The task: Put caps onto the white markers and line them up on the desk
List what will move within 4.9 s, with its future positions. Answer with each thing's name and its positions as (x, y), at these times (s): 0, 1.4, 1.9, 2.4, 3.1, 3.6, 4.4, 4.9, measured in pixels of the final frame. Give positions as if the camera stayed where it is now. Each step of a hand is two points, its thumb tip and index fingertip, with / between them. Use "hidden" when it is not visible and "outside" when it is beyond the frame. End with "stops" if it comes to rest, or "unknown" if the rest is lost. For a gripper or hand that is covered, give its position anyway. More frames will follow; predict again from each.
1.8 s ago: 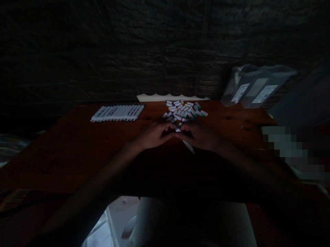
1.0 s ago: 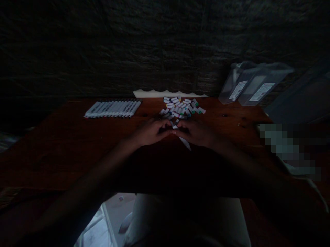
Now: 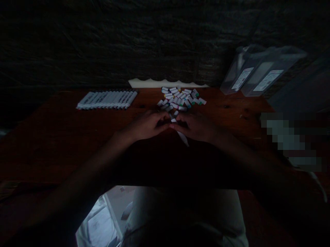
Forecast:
left hand: (170, 126)/(169, 122) (172, 131)/(171, 125) (172, 132)/(171, 127) (171, 129)/(171, 124) (168, 126)/(166, 127) stops

